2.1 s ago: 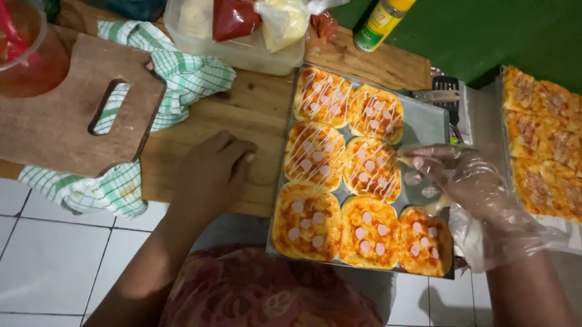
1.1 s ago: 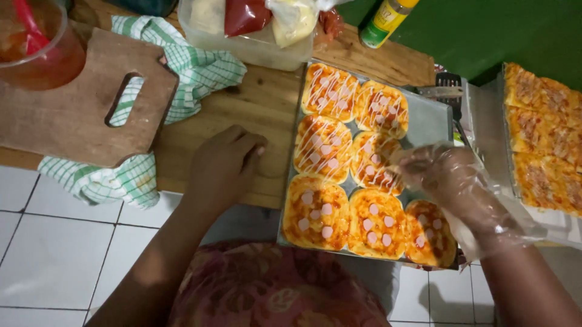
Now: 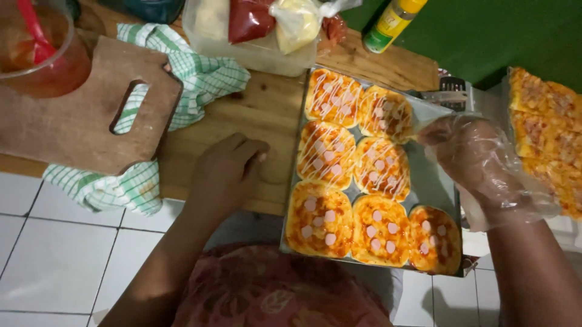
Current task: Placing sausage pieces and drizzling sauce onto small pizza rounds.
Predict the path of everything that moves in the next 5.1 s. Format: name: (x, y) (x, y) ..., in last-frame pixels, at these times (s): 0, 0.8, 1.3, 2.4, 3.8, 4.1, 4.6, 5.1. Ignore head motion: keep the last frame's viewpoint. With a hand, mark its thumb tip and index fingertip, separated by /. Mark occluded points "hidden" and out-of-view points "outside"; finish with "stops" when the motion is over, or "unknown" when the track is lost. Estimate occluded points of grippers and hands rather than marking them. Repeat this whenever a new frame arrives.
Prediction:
small piping bag of mayonnaise: (418, 138) (415, 151) (412, 171) (445, 208) (408, 170) (401, 160) (401, 155) (416, 208)
left hand: (261, 158)/(264, 151) (261, 156)/(262, 149) (261, 156)/(262, 150) (416, 256)/(415, 203) (370, 230)/(364, 220) (374, 238)/(372, 216) (378, 252)/(364, 241) (364, 227)/(370, 249)
right hand: (431, 143)/(420, 138) (424, 158)/(417, 149) (420, 175)/(411, 167) (478, 196)/(469, 175) (397, 170)/(383, 176) (396, 173)/(386, 170) (409, 180)/(387, 167) (463, 208)/(405, 166)

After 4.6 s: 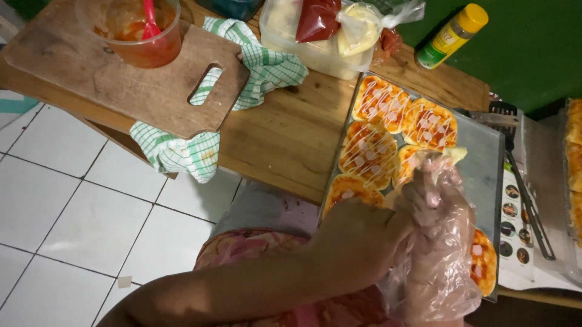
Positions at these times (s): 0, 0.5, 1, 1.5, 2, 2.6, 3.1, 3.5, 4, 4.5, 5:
small piping bag of mayonnaise: (441, 160) (453, 202) (461, 206) (403, 184) (370, 174) (361, 166) (338, 207) (350, 201) (367, 193) (388, 194) (373, 226)
left hand: (409, 244)/(397, 232) (398, 217)/(401, 239) (411, 243)/(414, 251) (303, 131)/(307, 119) (300, 135)/(301, 124) (297, 136)/(298, 126) (298, 137)/(299, 126) (299, 139)/(301, 128) stops
right hand: (445, 187)/(424, 174) (499, 203)/(446, 163) (486, 207)/(464, 190) (402, 169)/(382, 169) outside/(137, 5) (259, 89)/(246, 94) (277, 102)/(262, 103) unknown

